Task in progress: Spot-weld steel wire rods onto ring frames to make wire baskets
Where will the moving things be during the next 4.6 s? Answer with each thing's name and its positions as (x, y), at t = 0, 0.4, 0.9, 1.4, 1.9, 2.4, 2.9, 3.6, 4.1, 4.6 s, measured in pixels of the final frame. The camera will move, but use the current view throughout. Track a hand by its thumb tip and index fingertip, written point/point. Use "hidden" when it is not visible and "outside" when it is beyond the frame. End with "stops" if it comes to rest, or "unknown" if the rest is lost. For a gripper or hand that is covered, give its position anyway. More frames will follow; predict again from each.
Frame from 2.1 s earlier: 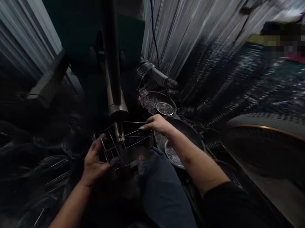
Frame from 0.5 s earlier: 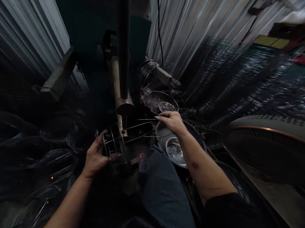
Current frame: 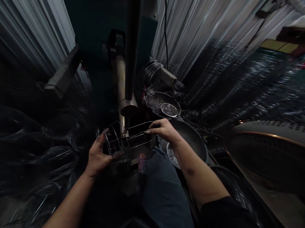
steel wire basket with long loop handle: (124, 139) (123, 137) (122, 135) (124, 133) (125, 132) (125, 133) (124, 140) (123, 137) (123, 138) (125, 142)
left hand: (121, 151)/(108, 129) (121, 147)/(107, 126) (121, 144)/(108, 124) (122, 142)/(110, 123) (122, 142)/(110, 124) (123, 143)/(112, 124) (121, 152)/(109, 130) (121, 150)/(108, 128) unknown
right hand: (144, 131)/(149, 132) (143, 129)/(146, 129) (141, 126)/(145, 126) (142, 124)/(146, 124) (142, 123)/(145, 123) (142, 123)/(145, 123) (149, 123)/(148, 124) (150, 123)/(150, 125) stops

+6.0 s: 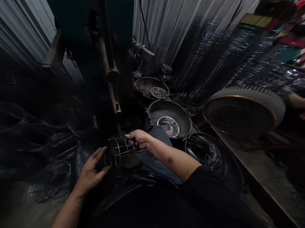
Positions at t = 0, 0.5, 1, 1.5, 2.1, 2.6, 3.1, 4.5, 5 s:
steel wire basket with long loop handle: (121, 151) (121, 151) (109, 141) (112, 131) (114, 119) (115, 112) (116, 111) (113, 107) (113, 105)
left hand: (109, 162)/(105, 147) (119, 160)/(109, 141) unknown
right hand: (125, 137)/(127, 139) (119, 132)/(123, 134) (115, 128)/(116, 132) (121, 114)/(124, 115) (121, 102)/(126, 105) (122, 96)/(126, 99) (121, 93)/(125, 97) (119, 94)/(123, 96) (119, 91)/(124, 94)

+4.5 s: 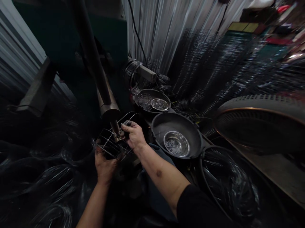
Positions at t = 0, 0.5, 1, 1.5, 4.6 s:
steel wire basket with long loop handle: (113, 141) (113, 139) (113, 139) (111, 148) (135, 207)
right hand: (119, 123)/(125, 124) (119, 121)/(125, 122) (119, 121)/(125, 122) (125, 121)/(126, 127) (138, 180)/(138, 177)

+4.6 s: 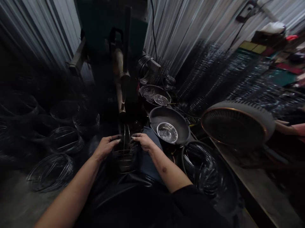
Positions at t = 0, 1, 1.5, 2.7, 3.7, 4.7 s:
steel wire basket with long loop handle: (125, 152) (125, 156) (128, 155) (129, 146) (127, 149) (128, 143)
right hand: (131, 138)/(131, 137) (129, 139)/(130, 138) (127, 137)/(129, 138) (136, 123)/(132, 120) (130, 111)/(129, 112) (130, 106)/(128, 107)

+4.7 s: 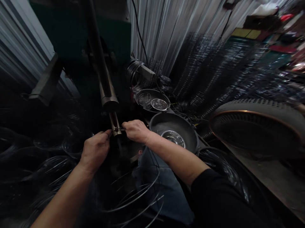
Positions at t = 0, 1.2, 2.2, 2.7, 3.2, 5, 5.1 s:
steel wire basket with long loop handle: (130, 187) (125, 191) (128, 184) (126, 182) (125, 181) hidden hidden
right hand: (125, 130)/(123, 130) (123, 129)/(121, 128) (125, 128)/(129, 127) (125, 128)/(129, 127) (126, 128)/(131, 127) (166, 143)/(167, 143) (168, 143)/(169, 142)

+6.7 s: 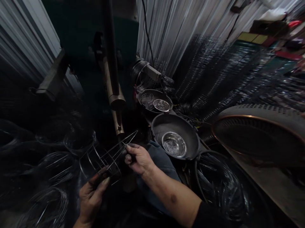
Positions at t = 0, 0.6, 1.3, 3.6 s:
steel wire basket with long loop handle: (104, 160) (104, 147) (100, 145) (116, 163)
small steel wire piece: (124, 144) (122, 131) hidden hidden
left hand: (107, 178)/(105, 169) (105, 160)/(103, 152) (103, 156)/(100, 149) (105, 167)/(98, 163)
right hand: (125, 146)/(127, 146) (123, 134)/(125, 134) (110, 145)/(112, 145) (175, 144)/(176, 143)

